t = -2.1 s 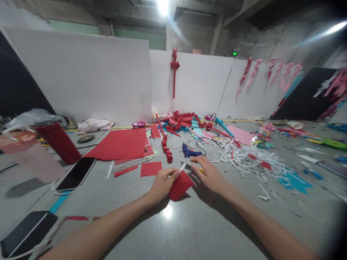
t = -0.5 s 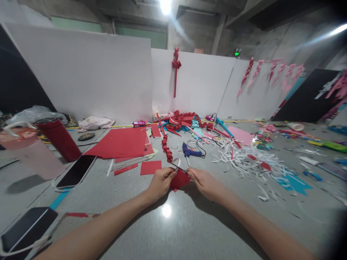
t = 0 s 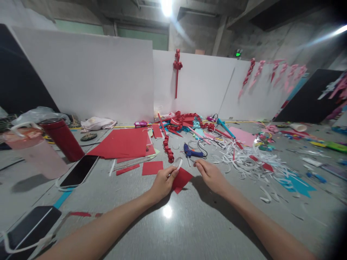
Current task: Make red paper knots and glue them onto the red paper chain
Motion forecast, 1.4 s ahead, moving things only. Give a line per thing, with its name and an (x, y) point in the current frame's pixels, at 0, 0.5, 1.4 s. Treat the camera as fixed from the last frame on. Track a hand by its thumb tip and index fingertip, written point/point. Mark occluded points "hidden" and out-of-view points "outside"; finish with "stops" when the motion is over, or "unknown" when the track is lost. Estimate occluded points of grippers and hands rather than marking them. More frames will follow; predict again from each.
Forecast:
small red paper square with taped edge: (182, 180) (183, 183) (183, 192)
yellow utility knife: (196, 165) (196, 169) (195, 178)
curled white tape backing strip: (180, 165) (187, 170) (188, 165)
left hand: (179, 170)/(180, 177) (182, 178)/(188, 179) (185, 175)/(187, 180)
right hand: (197, 165)/(195, 169) (192, 175)/(186, 162) (188, 176)/(187, 179)

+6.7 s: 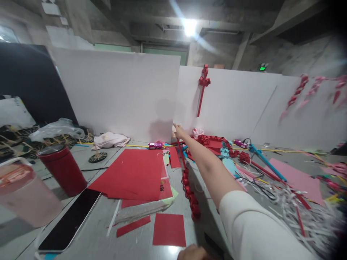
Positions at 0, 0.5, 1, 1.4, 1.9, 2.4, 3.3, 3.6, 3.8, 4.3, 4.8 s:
clear plastic bag of tissue packs: (175, 131) (178, 122) (189, 101) (196, 119) outside outside outside outside outside outside outside
right hand: (171, 131)/(173, 128) (176, 121)/(178, 120) (203, 99)/(199, 96) (220, 101)/(213, 104) outside outside outside outside outside unknown

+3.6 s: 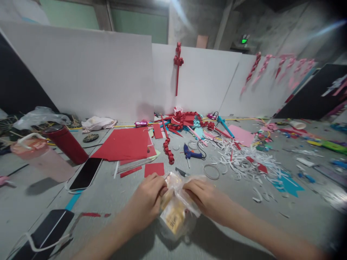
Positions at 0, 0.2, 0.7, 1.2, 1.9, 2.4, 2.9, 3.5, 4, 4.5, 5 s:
clear plastic bag of tissue packs: (176, 209) (175, 209) (171, 214) (174, 202) (175, 198) (175, 193) (167, 187) (166, 192) (166, 192) (166, 190) (165, 188)
yellow tissue pack with bear print: (175, 214) (173, 215) (168, 220) (171, 207) (176, 203) (178, 192) (179, 188) (178, 193) (179, 192) (178, 191) (176, 189)
left hand: (163, 187)/(164, 197) (164, 187)/(165, 196) (164, 191)/(164, 200) (165, 192)/(169, 198) (167, 192)/(173, 185) (161, 194)/(170, 188) (179, 200)/(183, 176) (173, 206)/(175, 184) (177, 206)/(175, 181) (171, 202)/(172, 177) (173, 199)/(168, 173)
right hand: (188, 194)/(183, 194) (185, 196)/(180, 190) (186, 219)/(188, 220) (192, 201)/(180, 193) (189, 194)/(180, 185) (188, 186)/(184, 175) (183, 197)/(176, 181) (187, 199)/(180, 184) (188, 192)/(187, 192) (189, 194)/(188, 196) (187, 197)/(191, 203)

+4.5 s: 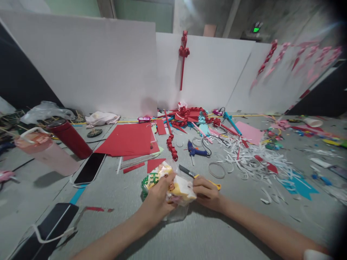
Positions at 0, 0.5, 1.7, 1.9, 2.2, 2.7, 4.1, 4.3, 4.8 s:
clear plastic bag of tissue packs: (170, 189) (168, 187) (170, 186) (170, 186) (164, 184) (161, 183) (162, 218) (155, 218) (162, 201)
yellow tissue pack with bear print: (182, 190) (180, 188) (181, 189) (182, 190) (181, 192) (169, 201) (166, 194) (161, 190) (141, 167)
left hand: (175, 201)/(176, 176) (176, 198)/(171, 172) (175, 204)/(176, 177) (175, 207)/(178, 180) (188, 204)/(187, 179) (168, 211)/(173, 184) (164, 185)/(164, 180) (158, 172)/(158, 171) unknown
right hand: (193, 194)/(192, 196) (191, 197)/(195, 203) (180, 193)/(182, 184) (185, 191)/(185, 182) (180, 202)/(177, 186) (177, 213)/(168, 188) (170, 223)/(163, 179) (165, 211)/(156, 187) (182, 210)/(171, 207)

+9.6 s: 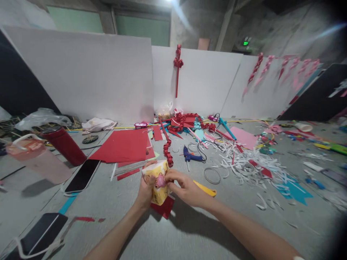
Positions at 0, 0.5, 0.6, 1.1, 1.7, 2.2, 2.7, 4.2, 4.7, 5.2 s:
left hand: (154, 175)/(154, 162) (160, 174)/(158, 165) (159, 172)/(158, 164) (156, 169)/(156, 163) (159, 171)/(157, 164) (161, 173)/(158, 165) (162, 173)/(157, 165) (156, 170)/(162, 168) (160, 172)/(160, 165) (155, 167)/(160, 168)
right hand: (166, 183)/(161, 187) (166, 180)/(163, 182) (167, 179)/(165, 182) (170, 174)/(171, 175) (172, 168)/(172, 172) (172, 166)/(176, 173) (173, 166)/(176, 170) (175, 178)/(181, 183) (173, 177)/(171, 181) (179, 168)/(181, 175)

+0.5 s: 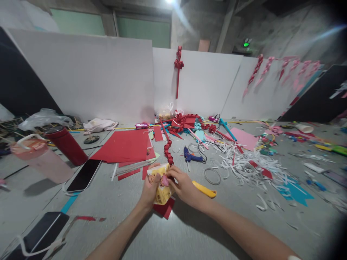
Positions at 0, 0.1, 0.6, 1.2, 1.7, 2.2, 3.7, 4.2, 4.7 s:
left hand: (160, 174)/(158, 165) (159, 172)/(158, 164) (157, 169)/(157, 163) (160, 170)/(157, 164) (162, 173)/(159, 165) (162, 173)/(158, 165) (157, 170)/(163, 168) (160, 172)/(160, 165) (155, 167)/(161, 168)
right hand: (167, 180)/(164, 182) (168, 179)/(165, 182) (170, 174)/(171, 175) (172, 168)/(173, 172) (173, 166)/(176, 173) (173, 166)/(176, 170) (176, 178)/(182, 182) (174, 177)/(172, 181) (179, 168)/(181, 175)

